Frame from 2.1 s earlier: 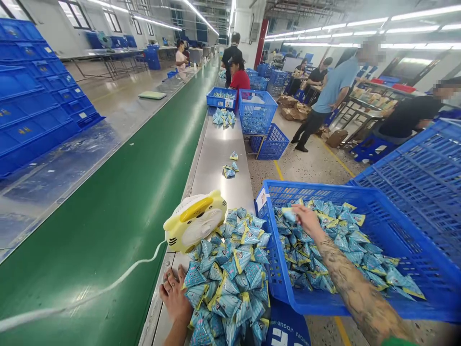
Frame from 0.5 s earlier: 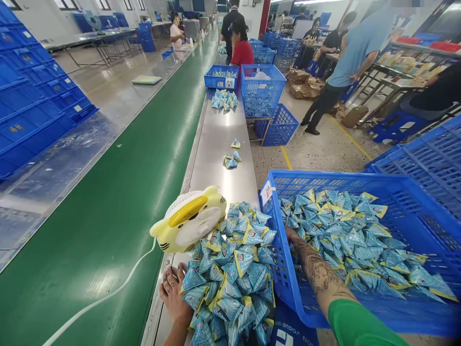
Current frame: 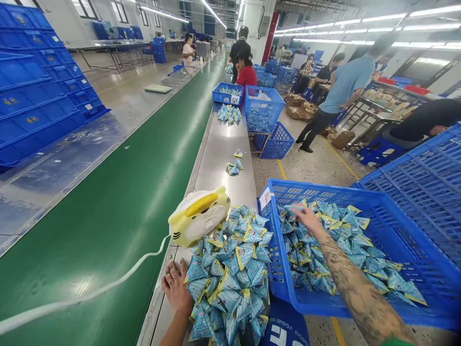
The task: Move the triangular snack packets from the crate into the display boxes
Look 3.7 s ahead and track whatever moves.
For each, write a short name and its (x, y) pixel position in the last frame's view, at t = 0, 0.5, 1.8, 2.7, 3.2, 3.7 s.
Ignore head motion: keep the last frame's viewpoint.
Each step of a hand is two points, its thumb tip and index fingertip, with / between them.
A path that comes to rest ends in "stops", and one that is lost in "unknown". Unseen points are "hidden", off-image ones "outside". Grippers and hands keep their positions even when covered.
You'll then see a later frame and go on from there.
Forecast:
blue and yellow triangular snack packet: (294, 209) (270, 241) (268, 253) stops
right hand: (288, 212)/(286, 212) (273, 247)/(264, 229) (271, 222)/(275, 226) (265, 217)/(261, 214) unknown

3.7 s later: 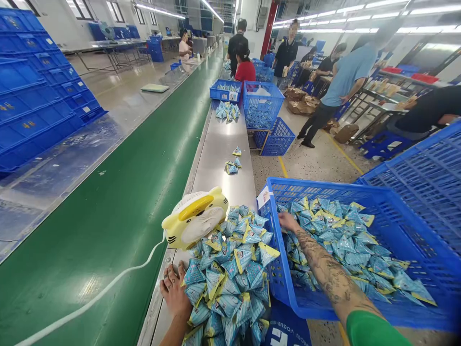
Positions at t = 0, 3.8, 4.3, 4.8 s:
left hand: (183, 280)/(179, 263) (191, 274)/(182, 258) unknown

